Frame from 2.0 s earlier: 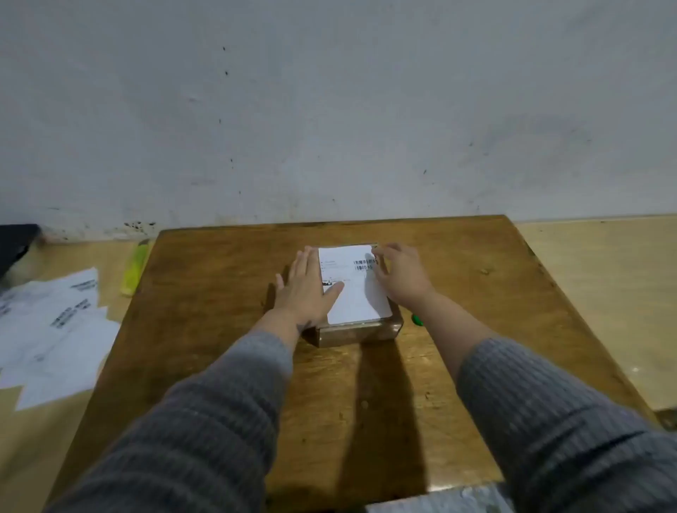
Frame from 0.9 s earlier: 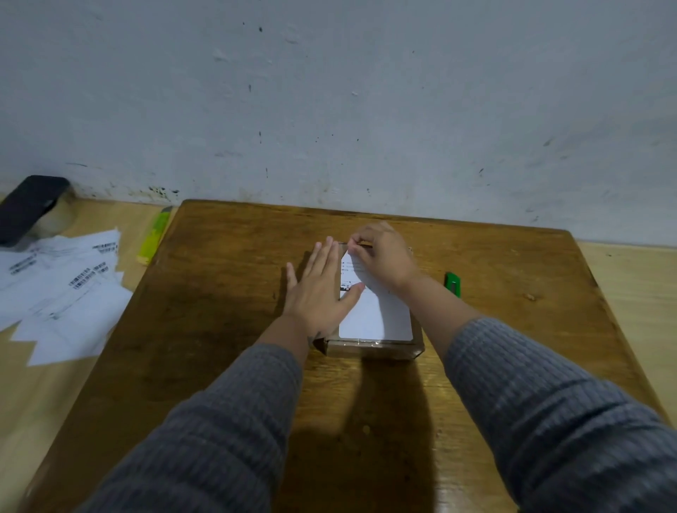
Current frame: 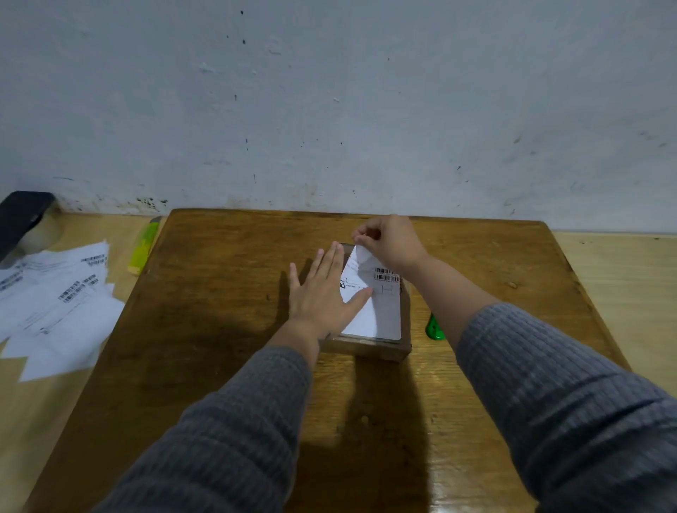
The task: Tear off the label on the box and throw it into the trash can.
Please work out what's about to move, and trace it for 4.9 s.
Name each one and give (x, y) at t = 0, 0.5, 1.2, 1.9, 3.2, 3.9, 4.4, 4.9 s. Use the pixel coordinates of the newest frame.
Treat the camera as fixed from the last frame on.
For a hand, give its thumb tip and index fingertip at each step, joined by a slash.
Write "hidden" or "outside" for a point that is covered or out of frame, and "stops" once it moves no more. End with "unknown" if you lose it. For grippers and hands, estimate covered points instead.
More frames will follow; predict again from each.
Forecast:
small brown cardboard box: (366, 304) (367, 302) (374, 300) (372, 298) (376, 284) (379, 278) (377, 277) (376, 269)
white shipping label: (370, 295) (372, 294) (378, 299) (377, 299) (379, 294) (386, 287) (386, 289) (378, 278)
left hand: (371, 284)/(338, 240) (372, 283)/(337, 238) (377, 281)/(354, 247) (389, 317)/(351, 250) (375, 309)/(349, 253) (374, 304)/(353, 253) (374, 303)/(354, 254) (353, 290)/(329, 255)
right hand: (358, 237)/(354, 238) (366, 256)/(355, 251) (372, 256)/(370, 260) (373, 261)/(371, 262) (370, 262)/(369, 265) (361, 268)/(357, 264) (370, 264)/(368, 268) (360, 267)/(348, 255)

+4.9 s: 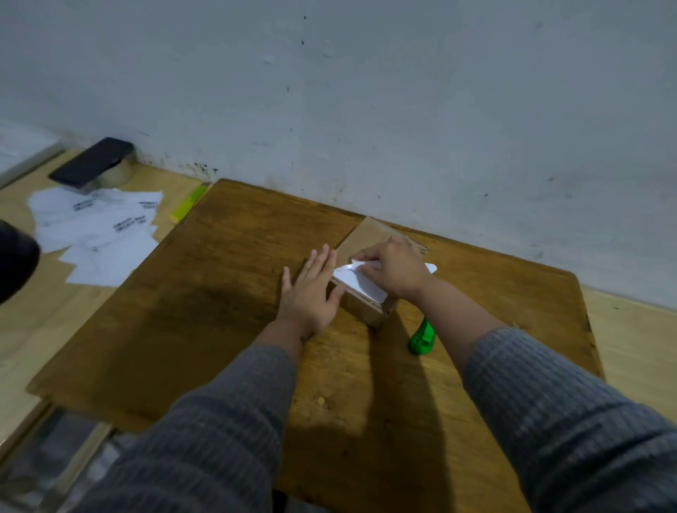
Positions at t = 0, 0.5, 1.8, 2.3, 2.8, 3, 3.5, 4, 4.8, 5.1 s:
small brown cardboard box: (376, 270) (374, 268) (377, 267) (386, 265) (387, 267) (384, 266) (378, 267) (378, 265) (361, 269) (361, 269)
white shipping label: (372, 277) (371, 276) (373, 280) (379, 281) (386, 282) (384, 279) (383, 280) (407, 259) (372, 270) (400, 313)
left hand: (345, 280)/(333, 244) (381, 303)/(324, 256) (378, 296)/(322, 249) (391, 300)/(341, 249) (394, 299)/(342, 248) (397, 298)/(349, 243) (400, 301)/(366, 244) (400, 295)/(361, 243) (370, 245)/(370, 241) (408, 292)/(402, 292)
right hand: (356, 260)/(350, 248) (343, 264)/(334, 254) (357, 266)/(352, 264) (361, 257)/(361, 264) (366, 268)/(369, 267) (377, 271)/(372, 254) (385, 266)/(376, 261) (416, 245)/(410, 244) (381, 259)/(385, 254) (415, 297)/(415, 296)

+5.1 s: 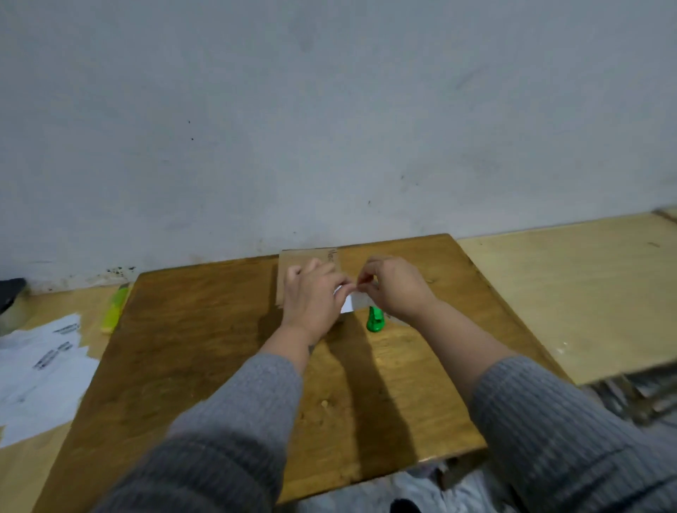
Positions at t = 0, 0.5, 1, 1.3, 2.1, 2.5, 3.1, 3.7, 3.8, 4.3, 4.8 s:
white shipping label: (354, 298) (539, 337) outside outside outside outside outside hidden hidden hidden hidden
left hand: (353, 280)/(349, 283) (532, 311)/(536, 326) outside outside outside outside outside (646, 440)/(637, 444) (631, 449)/(624, 452) (666, 456)/(676, 466) (640, 400)/(640, 399)
right hand: (359, 281)/(359, 282) (553, 327)/(551, 328) outside outside outside outside outside outside/(669, 442) (666, 462)/(650, 450) outside outside/(671, 399)

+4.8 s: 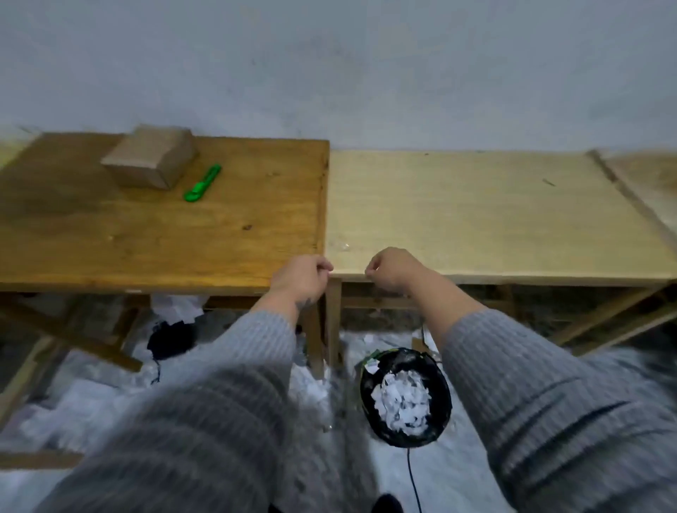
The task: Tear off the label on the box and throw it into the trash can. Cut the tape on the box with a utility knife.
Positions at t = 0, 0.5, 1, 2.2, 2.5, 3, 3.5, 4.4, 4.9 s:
small brown cardboard box: (151, 157) (151, 157) (151, 157) (117, 176) (103, 182) (98, 183) (97, 183) (97, 180) (104, 179)
green utility knife: (203, 183) (203, 183) (203, 183) (158, 129) (117, 139) (106, 135) (105, 134) (127, 151) (142, 145)
left hand: (326, 268)/(336, 271) (172, 202)/(184, 205) (144, 156)/(157, 157) (131, 161)/(117, 133) (112, 169)/(101, 141) (109, 171)/(96, 139) (108, 171)/(95, 139) (108, 169)/(95, 139) (115, 162)/(96, 139)
right hand: (371, 271)/(372, 279) (216, 205)/(222, 211) (195, 178)/(205, 182) (151, 134)/(161, 118) (110, 138)/(114, 127) (99, 132)/(101, 124) (99, 131)/(102, 124) (123, 149)/(126, 142) (136, 145)/(140, 135)

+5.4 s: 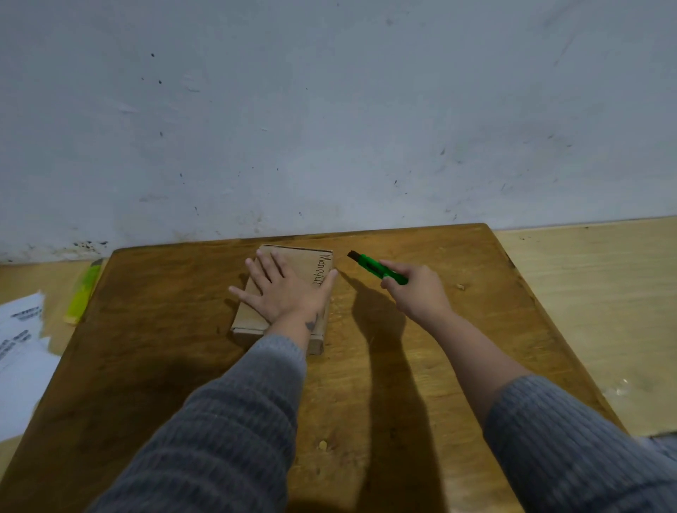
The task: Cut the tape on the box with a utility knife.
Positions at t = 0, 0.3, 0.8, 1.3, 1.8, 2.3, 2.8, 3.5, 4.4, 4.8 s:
small brown cardboard box: (286, 298) (295, 294) (310, 291) (320, 293) (319, 292) (318, 292) (320, 292) (320, 291) (325, 288) (325, 288)
green utility knife: (382, 270) (380, 258) (363, 270) (339, 330) (321, 319) (319, 323) (340, 320) (367, 316) (428, 286) (431, 278)
left hand: (338, 269)/(275, 247) (323, 274)/(306, 242) (313, 329)/(292, 271) (305, 339)/(296, 282) (300, 335)/(293, 279) (301, 334)/(292, 280) (299, 335)/(292, 281) (316, 332)/(313, 280) (353, 328)/(329, 277) (351, 322)/(329, 275)
right hand: (385, 276)/(380, 256) (384, 265)/(378, 245) (366, 281)/(369, 253) (349, 335)/(337, 315) (342, 317)/(315, 295) (343, 323)/(315, 298) (369, 322)/(339, 297) (400, 319)/(368, 297) (439, 296)/(429, 272) (438, 292)/(430, 262)

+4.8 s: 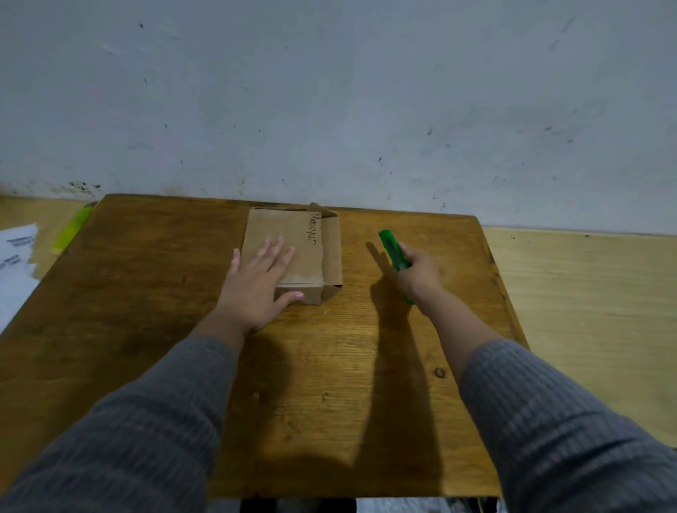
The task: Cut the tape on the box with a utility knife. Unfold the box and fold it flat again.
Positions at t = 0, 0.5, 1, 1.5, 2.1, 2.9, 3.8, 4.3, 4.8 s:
small brown cardboard box: (290, 254) (290, 254) (289, 252) (262, 265) (256, 280) (273, 279) (273, 261) (268, 283) (250, 306)
green utility knife: (398, 259) (381, 261) (386, 274) stops
left hand: (303, 287)/(291, 240) (303, 285)/(289, 241) (304, 252)/(287, 222) (266, 281)/(247, 232) (243, 296)/(226, 242) (280, 291)/(250, 269) (256, 272)/(250, 199) (231, 317)/(228, 269) (211, 374)/(202, 339)
right hand: (402, 273)/(400, 243) (386, 269)/(389, 255) (324, 252)/(331, 236) (295, 279)/(323, 260) (286, 319)/(345, 278) (293, 295)/(316, 285) (305, 261)/(307, 230) (288, 291)/(296, 287) (296, 386)/(284, 343)

